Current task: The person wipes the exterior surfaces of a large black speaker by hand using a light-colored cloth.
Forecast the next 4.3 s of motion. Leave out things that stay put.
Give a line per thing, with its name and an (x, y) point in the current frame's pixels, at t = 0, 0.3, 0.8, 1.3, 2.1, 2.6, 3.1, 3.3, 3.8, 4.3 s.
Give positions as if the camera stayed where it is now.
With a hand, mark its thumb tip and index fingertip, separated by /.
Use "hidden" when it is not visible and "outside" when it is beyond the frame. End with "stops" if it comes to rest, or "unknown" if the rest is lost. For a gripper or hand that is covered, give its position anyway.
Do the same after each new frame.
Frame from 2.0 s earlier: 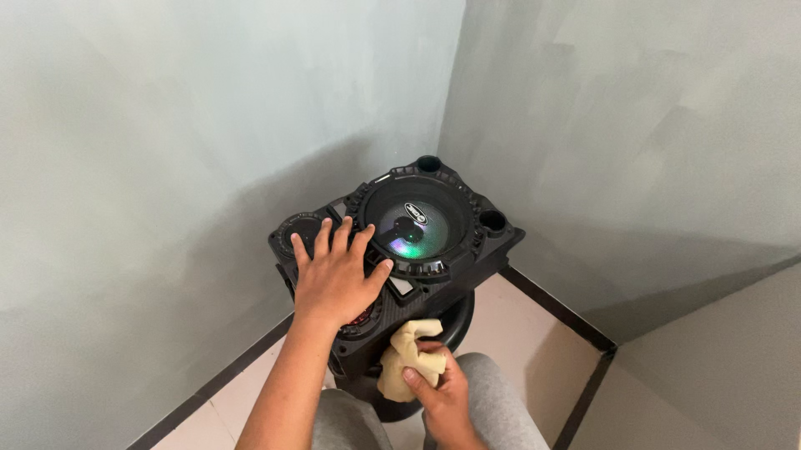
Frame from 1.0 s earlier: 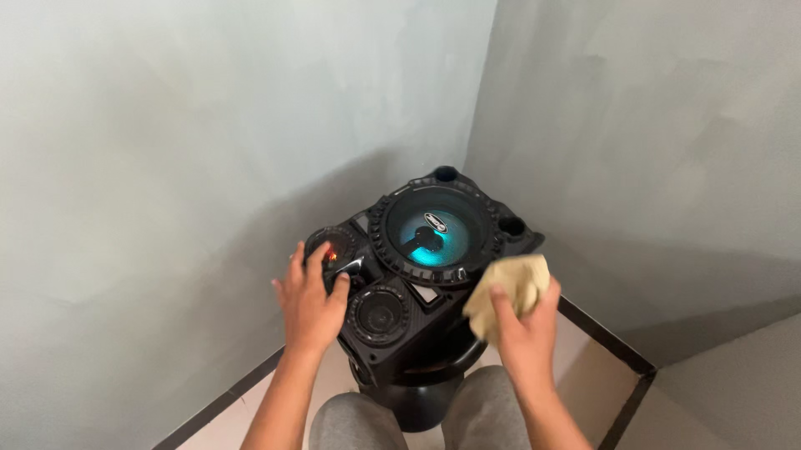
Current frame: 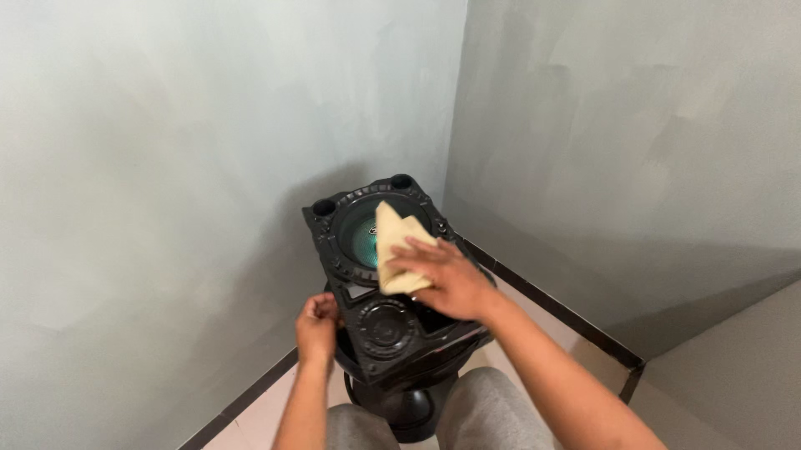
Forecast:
pale yellow cloth: (403, 250) (413, 235) (412, 236) (410, 236) (412, 236) (418, 222) (419, 211) stops
left hand: (335, 304)/(336, 294) (346, 314)/(340, 309) (342, 305)/(338, 305) (337, 301)/(350, 320) (343, 312)/(354, 315) (379, 342)/(383, 340) (418, 362)/(421, 363) (423, 363)/(423, 367) (403, 358)/(411, 367) (403, 358)/(417, 366)
right hand: (415, 296)/(390, 264) (422, 277)/(401, 247) (423, 278)/(404, 247) (421, 280)/(402, 249) (420, 277)/(403, 249) (430, 263)/(412, 229) (424, 253)/(415, 221) stops

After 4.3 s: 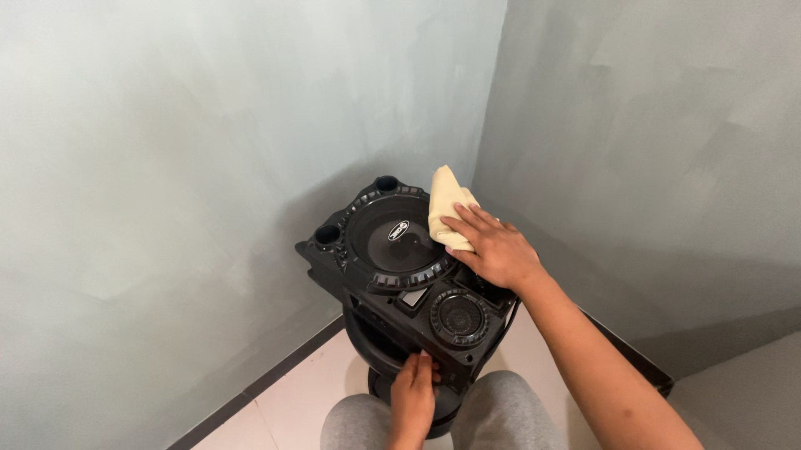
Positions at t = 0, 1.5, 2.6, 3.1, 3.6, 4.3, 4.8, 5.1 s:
large black speaker: (412, 280) (428, 266) (390, 242) (415, 250) (401, 255) (398, 253) (404, 255) (402, 246)
pale yellow cloth: (449, 209) (497, 269) (391, 174) (415, 186) (466, 168) (464, 202) (401, 198) (339, 215)
left hand: (422, 353)/(434, 362) (385, 317)/(378, 349) (390, 266)/(336, 232) (390, 266)/(343, 226) (385, 268)/(350, 230) (392, 278)/(352, 234) (400, 291)/(348, 236) (381, 266)/(332, 240)
right hand: (449, 253)/(444, 220) (486, 281)/(474, 270) (399, 216)/(392, 169) (433, 196)/(451, 194) (437, 190)/(450, 175) (445, 205)/(452, 166) (389, 192)/(399, 160) (326, 222)/(316, 190)

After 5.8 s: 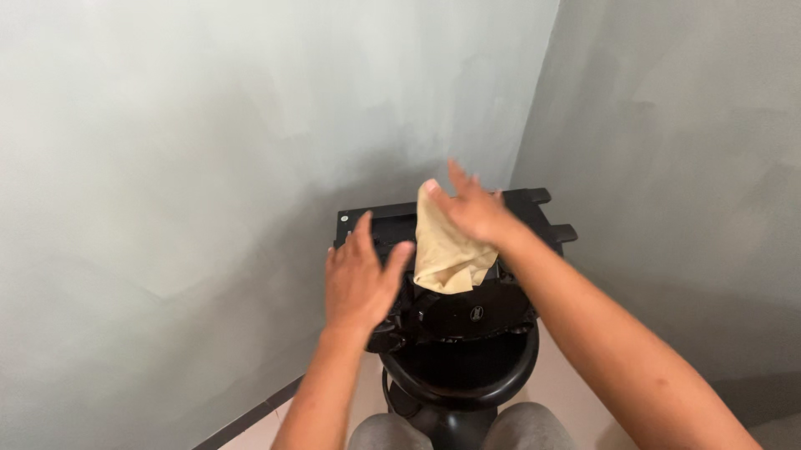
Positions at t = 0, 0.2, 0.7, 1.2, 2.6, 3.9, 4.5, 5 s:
large black speaker: (451, 267) (451, 267) (446, 268) (445, 267) (447, 286) (451, 305) (451, 308) (454, 301)
pale yellow cloth: (448, 244) (453, 228) (346, 215) (383, 216) (326, 247) (332, 313) (479, 279) (429, 284)
left hand: (412, 247)/(369, 212) (493, 271)/(458, 217) (378, 233)/(366, 220) (411, 240)/(403, 220) (338, 251)/(325, 253) (345, 322)/(337, 314) (404, 277)/(378, 256) (384, 287)/(355, 265)
right hand: (430, 188)/(452, 163) (474, 176)/(496, 150) (486, 200)/(497, 205) (485, 202)/(497, 207) (498, 224)/(511, 221) (528, 336)/(539, 315) (478, 259)/(506, 223) (406, 297)/(430, 259)

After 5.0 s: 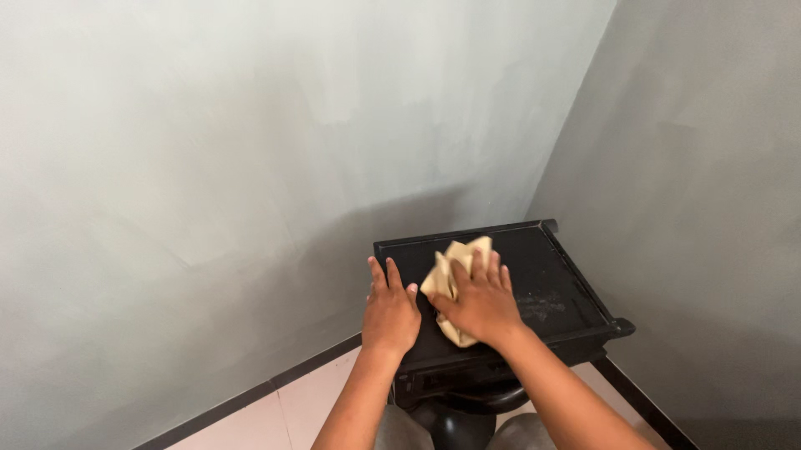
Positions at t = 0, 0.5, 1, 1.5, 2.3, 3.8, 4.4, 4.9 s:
pale yellow cloth: (456, 285) (436, 295) (411, 286) (516, 282) (428, 294) (548, 264) (472, 302) (517, 286)
left hand: (411, 283)/(384, 258) (385, 269)/(376, 266) (381, 263)/(380, 267) (399, 268)/(371, 265) (400, 273)/(373, 266) (399, 276)/(373, 259) (433, 276)/(397, 244) (554, 307)/(522, 272)
right hand: (432, 295)/(458, 260) (437, 322)/(421, 288) (399, 307)/(396, 272) (511, 301)/(510, 272) (410, 316)/(405, 281) (528, 274)/(537, 247) (479, 287)/(462, 263) (577, 245)/(564, 267)

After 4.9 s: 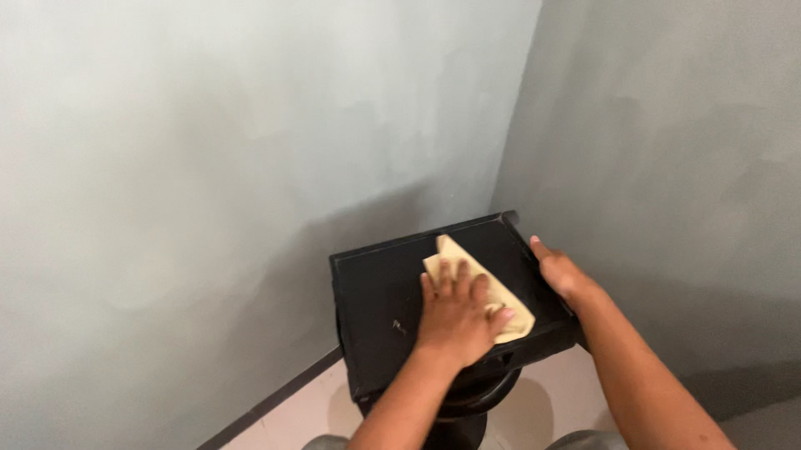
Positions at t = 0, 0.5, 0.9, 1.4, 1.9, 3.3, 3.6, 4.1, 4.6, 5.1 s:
pale yellow cloth: (476, 290) (521, 279) (506, 263) (519, 281) (405, 267) (366, 291) (387, 319) (409, 307) stops
left hand: (513, 308)/(481, 274) (549, 304)/(533, 270) (542, 284)/(517, 253) (535, 304)/(536, 287) (429, 286)/(423, 265) (384, 308)/(372, 291) (416, 340)/(403, 315) (434, 332)/(421, 303) stops
right hand: (535, 238)/(527, 260) (558, 232)/(520, 257) (544, 232)/(519, 255) (532, 241)/(514, 264) (514, 255)/(513, 254) (516, 258)/(513, 259) (512, 261)/(515, 262) (515, 262)/(515, 262) stops

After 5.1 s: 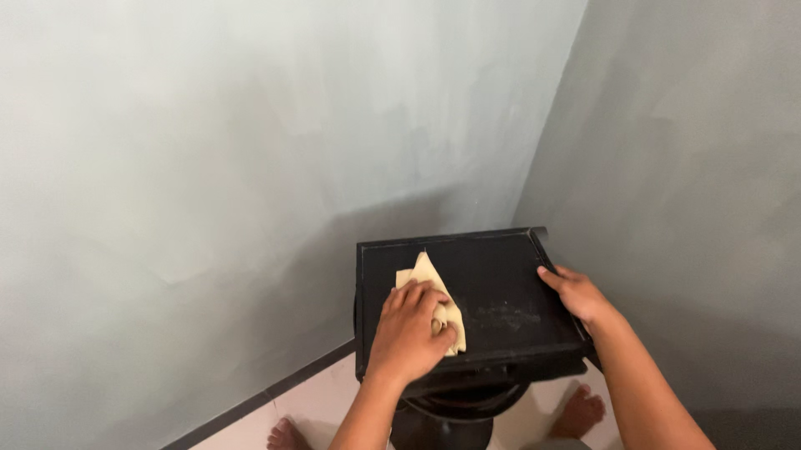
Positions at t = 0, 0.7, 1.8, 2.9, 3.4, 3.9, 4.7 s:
large black speaker: (468, 312) (471, 312) (467, 315) (459, 306) (479, 310) (472, 297) (478, 286)
pale yellow cloth: (431, 301) (408, 295) (429, 285) (493, 258) (434, 297) (508, 251) (476, 249)
left hand: (451, 331)/(442, 300) (379, 275)/(371, 262) (373, 302)/(348, 276) (441, 347)/(418, 313) (514, 436)/(498, 395) outside/(542, 411) (403, 344)/(398, 320)
right hand: (540, 268)/(551, 271) (395, 335)/(413, 264) (423, 330)/(413, 298) (482, 287)/(494, 246) (441, 345)/(429, 303) (500, 285)/(503, 255) (456, 276)/(468, 246)

